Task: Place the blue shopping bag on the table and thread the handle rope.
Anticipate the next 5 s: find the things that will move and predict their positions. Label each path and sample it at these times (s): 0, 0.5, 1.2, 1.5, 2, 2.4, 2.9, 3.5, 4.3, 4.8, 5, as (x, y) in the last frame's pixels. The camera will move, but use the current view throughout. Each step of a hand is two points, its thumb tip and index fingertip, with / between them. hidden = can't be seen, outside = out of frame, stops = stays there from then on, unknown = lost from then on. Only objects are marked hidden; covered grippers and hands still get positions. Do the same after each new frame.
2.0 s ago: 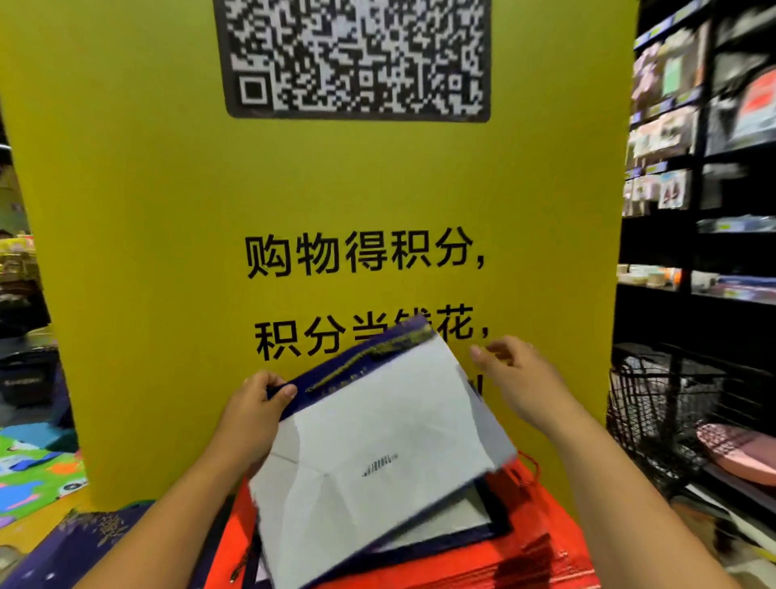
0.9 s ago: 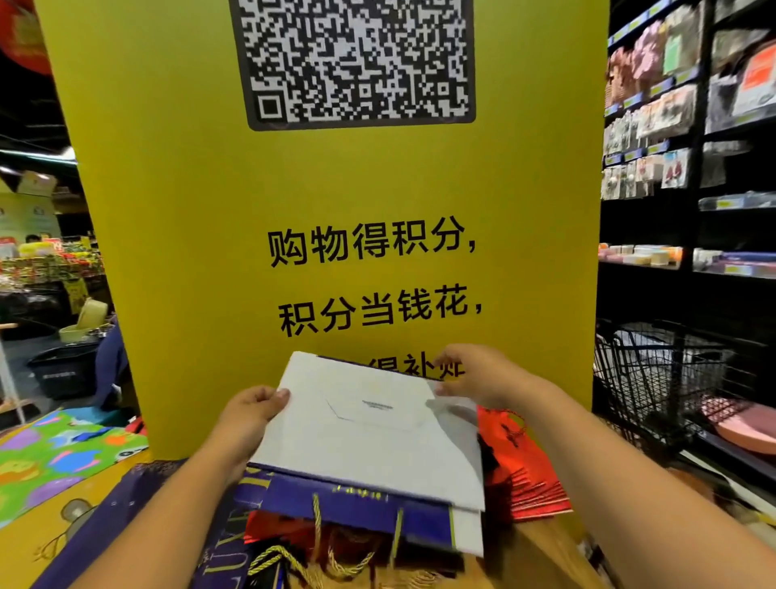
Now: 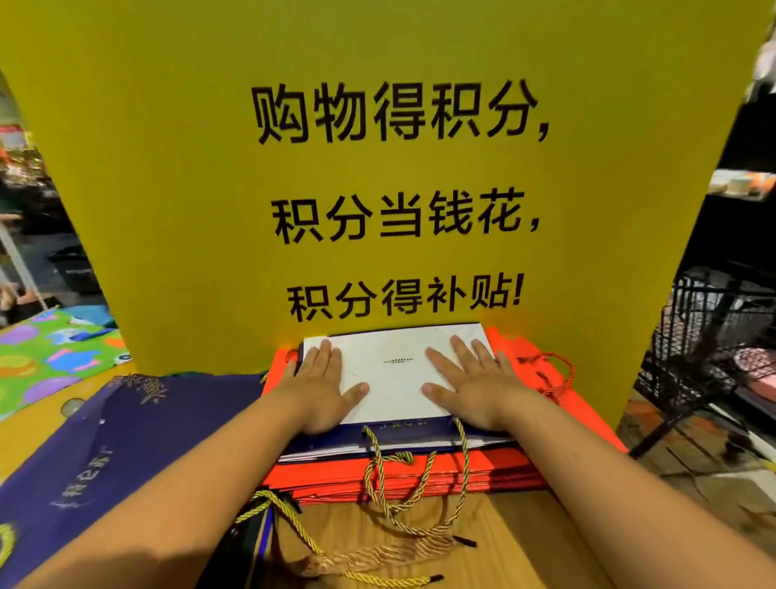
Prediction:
blue and white paper shopping bag: (394, 391) (415, 335) stops
blue Milk Deluxe shopping bag: (121, 468) (82, 562) outside outside outside (18, 554) (404, 428) (383, 439) (396, 420) (420, 413) (422, 413)
left hand: (364, 385)/(337, 346) (180, 415)/(178, 387) (93, 458)/(42, 475) (96, 443)/(45, 446) outside (207, 278)/(204, 255) (329, 393)/(312, 383) (332, 375)/(302, 390) (397, 289)/(404, 289) (419, 350)/(421, 347) (426, 352)/(427, 347)
right hand: (426, 386)/(429, 347) (313, 371)/(317, 347) (92, 570)/(163, 454) (91, 564)/(161, 446) (106, 370)/(192, 264) (326, 247)/(319, 246) (453, 346)/(465, 324) (426, 369)/(442, 341) (433, 358)/(435, 346) (440, 349)/(437, 332) (440, 347)/(437, 329)

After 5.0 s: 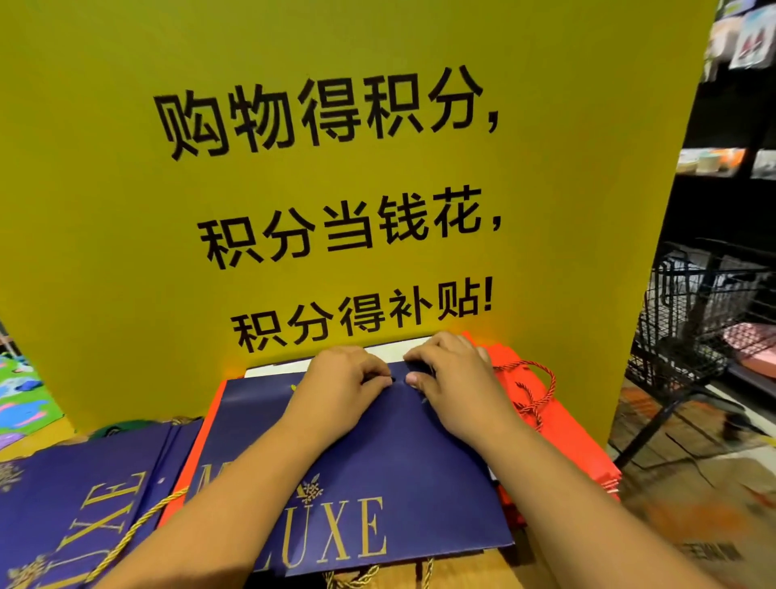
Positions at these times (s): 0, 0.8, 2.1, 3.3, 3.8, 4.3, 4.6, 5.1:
blue Milk Deluxe shopping bag: (364, 468) (360, 467) (359, 451) (220, 256) (334, 358) (371, 434) (366, 445) (363, 434)
left hand: (390, 375)/(391, 370) (388, 383)/(382, 366) (236, 304)/(253, 349) (74, 217)/(105, 202) (161, 353)/(162, 331) (342, 486)/(338, 399) (345, 479)/(346, 400) (308, 388)/(312, 355)
right hand: (405, 367)/(401, 347) (404, 371)/(396, 373) (409, 385)/(420, 351) (405, 183)/(393, 183) (454, 299)/(454, 260) (445, 341)/(458, 341) (378, 293)/(366, 297) (342, 261)/(326, 264)

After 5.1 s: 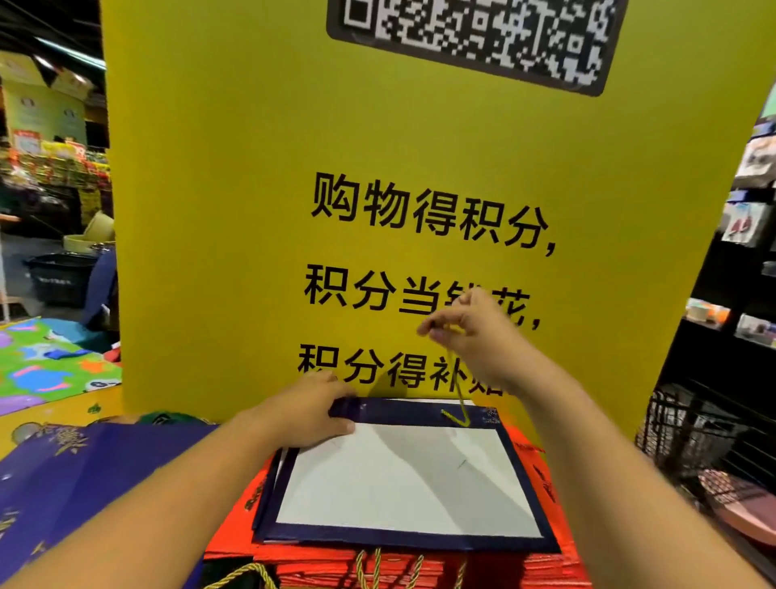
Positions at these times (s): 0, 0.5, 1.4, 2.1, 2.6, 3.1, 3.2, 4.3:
blue Milk Deluxe shopping bag: (406, 476) (385, 483) (384, 491) (395, 486) (396, 485) (394, 478) (389, 474) (405, 464)
left hand: (357, 423)/(360, 395) (361, 415)/(352, 391) (353, 415)/(340, 402) (358, 425)/(334, 422) (349, 412)/(330, 411) (347, 397)/(329, 401) (344, 394)/(324, 399) (380, 469)/(356, 415)
right hand: (431, 327)/(416, 326) (379, 403)/(374, 406) (354, 409)/(364, 412) (363, 409)/(360, 411) (480, 349)/(477, 342) (394, 414)/(377, 405) (399, 411)/(379, 404) (434, 436)/(436, 399)

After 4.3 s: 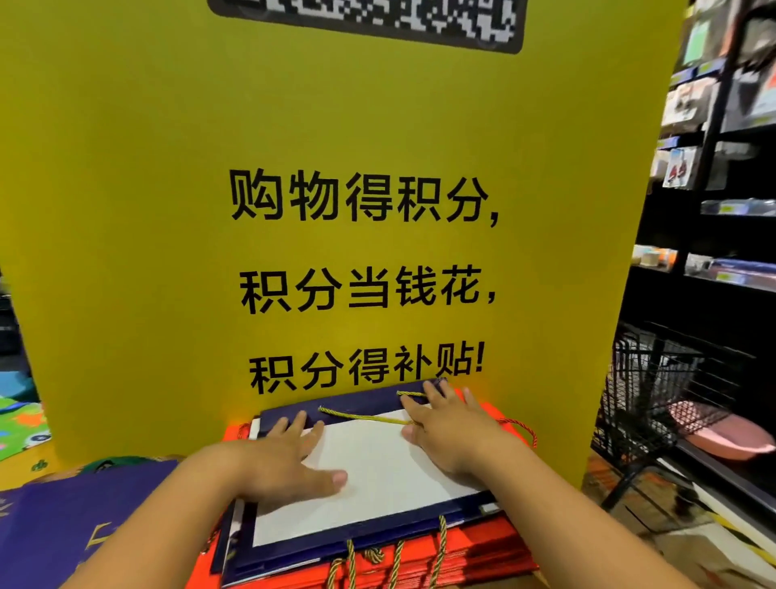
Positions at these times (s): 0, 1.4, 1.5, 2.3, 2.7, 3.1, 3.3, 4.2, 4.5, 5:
blue Milk Deluxe shopping bag: (370, 468) (358, 405) stops
blue Milk Deluxe shopping bag: (79, 522) outside outside (318, 502) (352, 557) (337, 572) (341, 574) (364, 525) (366, 522) (359, 524)
left hand: (346, 477)/(321, 422) outside outside (212, 443)/(212, 400) (258, 425)/(239, 443) (245, 353)/(260, 377) (229, 295)/(231, 326) (376, 430)/(379, 428) (362, 426)/(368, 425) (375, 440)/(363, 438)
right hand: (402, 430)/(402, 390) outside outside/(72, 573) (394, 364)/(402, 366) (379, 454)/(387, 394) (379, 456)/(385, 410) (378, 455)/(384, 411) (391, 424)/(384, 405) (389, 423)/(383, 405) (386, 432)/(388, 424)

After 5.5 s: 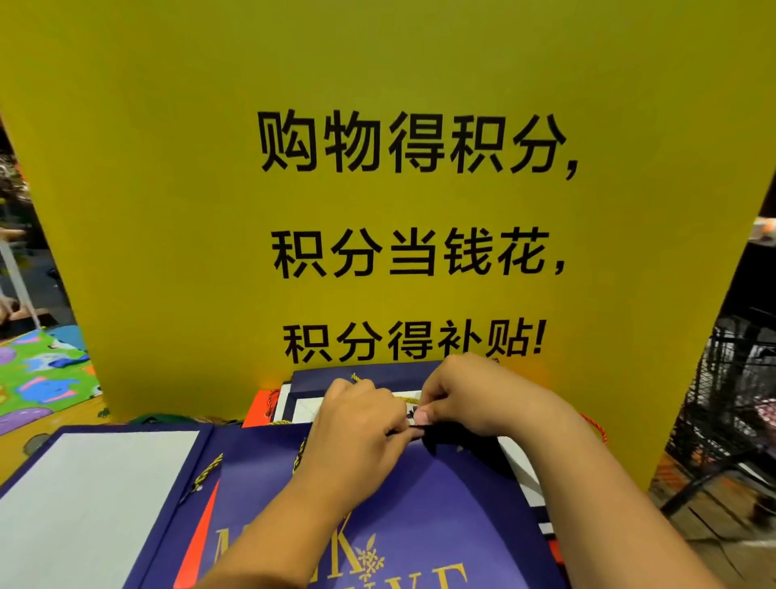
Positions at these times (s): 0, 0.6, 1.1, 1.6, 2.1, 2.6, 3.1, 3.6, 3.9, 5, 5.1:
blue Milk Deluxe shopping bag: (388, 516) (395, 498) (390, 503) (396, 484) (416, 434) (426, 323) (403, 442) (410, 470) (409, 474) (394, 493) (396, 492)
left hand: (423, 426)/(391, 436) (422, 413)/(404, 398) (340, 341)/(338, 398) (242, 297)/(241, 360) (365, 271)/(317, 223) (481, 168)/(427, 160) (318, 383)/(317, 372) (394, 435)/(358, 371) (396, 442)/(351, 373) (355, 395)/(341, 370) (357, 397)/(342, 370)
right hand: (411, 415)/(412, 417) (535, 298)/(525, 302) (443, 424)/(440, 393) (468, 369)/(490, 364) (531, 317)/(501, 330) (416, 248)/(363, 194) (497, 399)/(499, 384) (475, 374)/(465, 368) (509, 221)/(456, 219) (369, 365)/(356, 372) (364, 374)/(353, 376)

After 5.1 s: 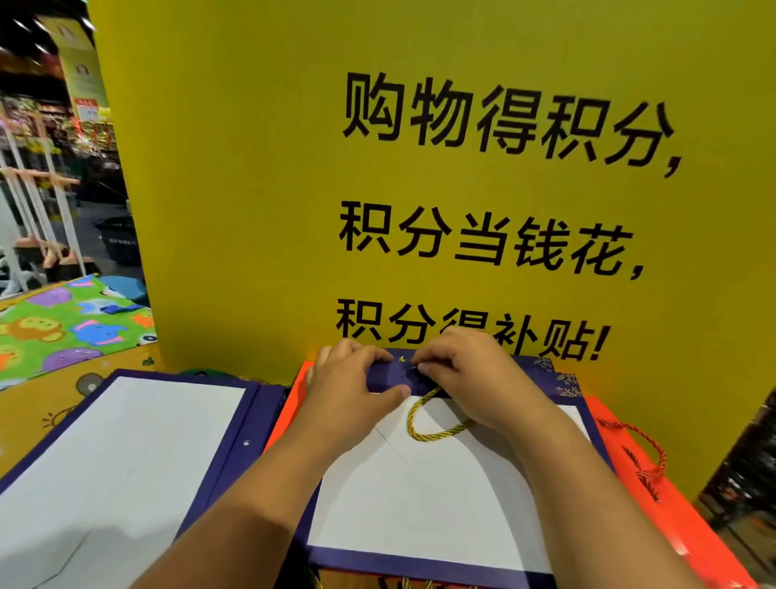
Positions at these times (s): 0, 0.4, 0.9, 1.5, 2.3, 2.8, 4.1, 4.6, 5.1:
blue Milk Deluxe shopping bag: (443, 480) (453, 475) (452, 473) (446, 474) (443, 474) (453, 482) (448, 393) (515, 404) (466, 419)
left hand: (409, 380)/(394, 350) (382, 366)/(392, 345) (371, 365)/(392, 348) (418, 386)/(389, 373) (392, 376)/(386, 372) (387, 370)/(383, 357) (344, 290)/(325, 307) (395, 436)/(350, 389) (314, 399)/(317, 373)
right hand: (420, 357)/(407, 358) (407, 363)/(402, 365) (401, 371)/(394, 363) (434, 332)/(425, 339) (521, 288)/(510, 283) (426, 385)/(429, 387) (624, 312)/(611, 328) (596, 414)/(574, 333) (540, 323)/(522, 279)

